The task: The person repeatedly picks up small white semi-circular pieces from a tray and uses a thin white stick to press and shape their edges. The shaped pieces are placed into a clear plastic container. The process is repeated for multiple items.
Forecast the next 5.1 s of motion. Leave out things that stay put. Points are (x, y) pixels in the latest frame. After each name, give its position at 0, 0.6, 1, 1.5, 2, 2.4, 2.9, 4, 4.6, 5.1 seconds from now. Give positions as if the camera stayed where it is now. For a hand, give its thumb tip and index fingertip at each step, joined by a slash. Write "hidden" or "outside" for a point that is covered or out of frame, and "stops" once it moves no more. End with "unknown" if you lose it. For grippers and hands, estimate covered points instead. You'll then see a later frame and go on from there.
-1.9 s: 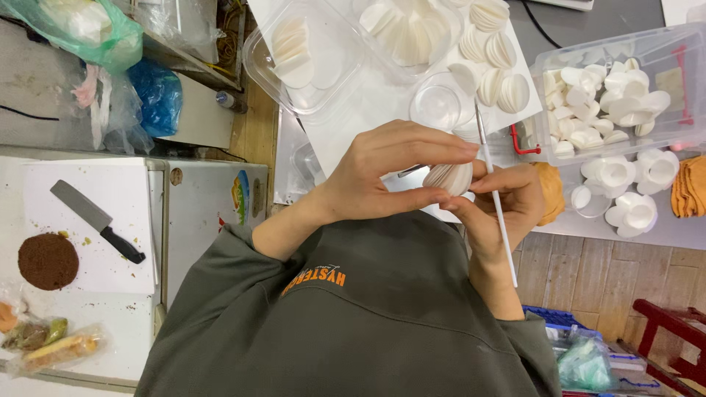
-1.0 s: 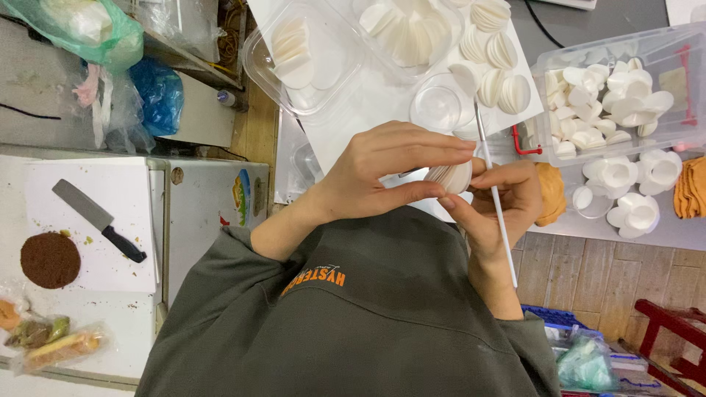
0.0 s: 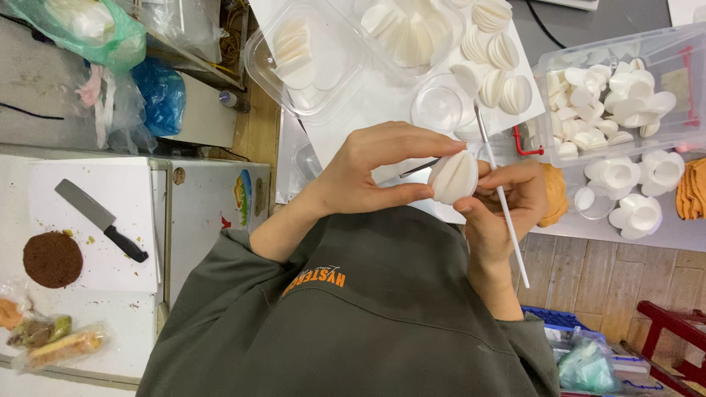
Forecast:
white layered wafer-paper piece: (453, 178) (447, 179) (447, 179) (438, 173) (445, 173) (439, 178) (447, 180) (452, 162) stops
thin white brush stick: (502, 197) (494, 192) (492, 193) (482, 190) stops
left hand: (430, 194)/(452, 146) (439, 195)/(461, 162) (440, 194)/(458, 162) (440, 182)/(450, 158) (434, 174)/(449, 151) (432, 160)/(456, 141) (447, 200)/(460, 160) (430, 168)/(436, 156) (433, 164)/(427, 159) (430, 161)/(427, 156)
right hand: (460, 200)/(492, 181) (457, 187)/(482, 183) (454, 188)/(480, 181) (432, 194)/(469, 177) (441, 189)/(474, 175) (435, 197)/(469, 180) (454, 194)/(482, 178) (437, 182)/(477, 174) (439, 178)/(479, 171) (438, 176)/(478, 173)

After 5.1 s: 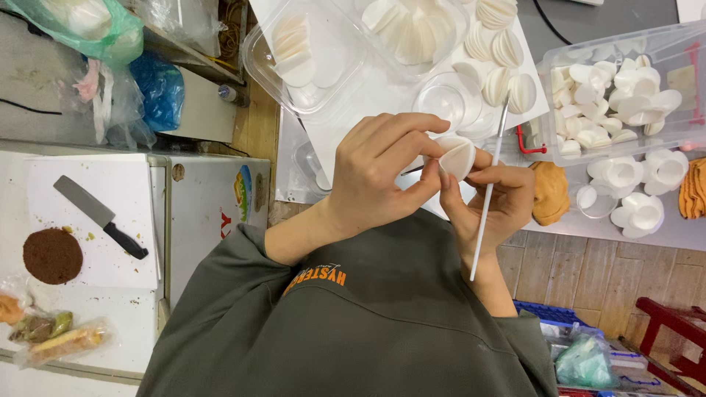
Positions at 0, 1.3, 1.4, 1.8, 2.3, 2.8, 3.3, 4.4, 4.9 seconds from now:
left hand: (433, 159)/(430, 154) (445, 156)/(447, 144) (445, 157)/(448, 143) (442, 156)/(447, 137) (450, 151)/(441, 134) (451, 150)/(432, 147) (452, 147)/(440, 145) (447, 166)/(440, 151) (444, 153)/(434, 150)
right hand: (441, 174)/(481, 171) (437, 170)/(470, 163) (438, 167)/(470, 162) (442, 168)/(475, 163) (453, 168)/(484, 162) (459, 164)/(488, 163) (458, 164)/(486, 168) (466, 162)/(490, 173) (464, 162)/(486, 171)

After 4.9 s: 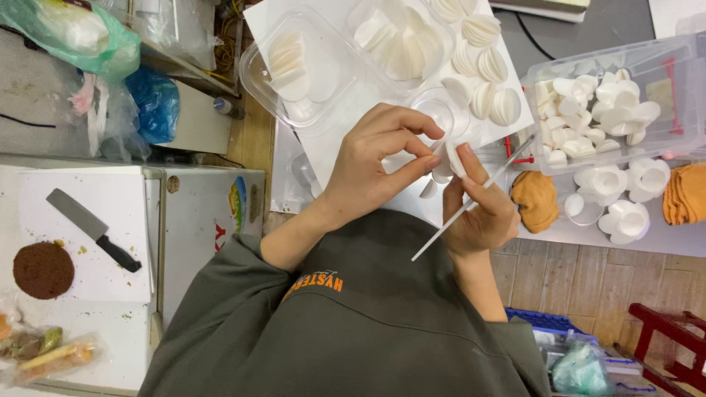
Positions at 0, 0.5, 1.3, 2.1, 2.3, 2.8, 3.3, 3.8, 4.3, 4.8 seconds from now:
white layered wafer-paper piece: (449, 159) (455, 159) (476, 170) (442, 190) (439, 183) (433, 181) (432, 184) (464, 178) (525, 187) (536, 209)
thin white brush stick: (472, 200) (483, 196) (520, 201) (483, 208) (476, 201) (467, 192) (469, 197) (500, 201) (550, 212) (552, 234)
left hand: (435, 162)/(425, 160) (439, 164)/(428, 162) (447, 222)/(437, 210) (446, 183)/(428, 171) (439, 177)/(427, 165) (432, 178)/(423, 166) (419, 162)/(412, 158) (428, 218)/(426, 207) (438, 223)/(455, 222) (457, 257)/(456, 233)
right hand: (455, 169)/(476, 178) (463, 165)/(486, 179) (487, 172)/(509, 174) (451, 189)/(472, 183) (445, 190)/(464, 179) (439, 181)/(452, 169) (447, 183)/(456, 171) (476, 179)/(497, 167) (535, 190)/(551, 188) (540, 216)/(557, 213)

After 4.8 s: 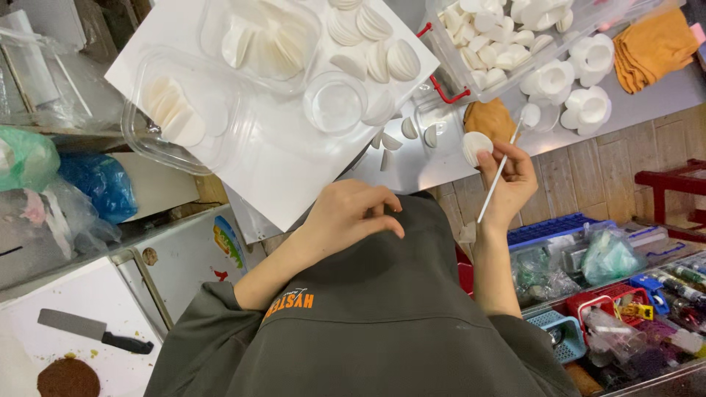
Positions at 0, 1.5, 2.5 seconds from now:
white layered wafer-paper piece: (477, 149) (424, 185) (422, 184)
thin white brush stick: (500, 168) (467, 185) (461, 187)
left hand: (402, 231)/(393, 208) (420, 216)/(433, 160) (414, 213)/(426, 159)
right hand: (482, 154)/(497, 146) (425, 200)/(445, 162) (423, 196)/(442, 161)

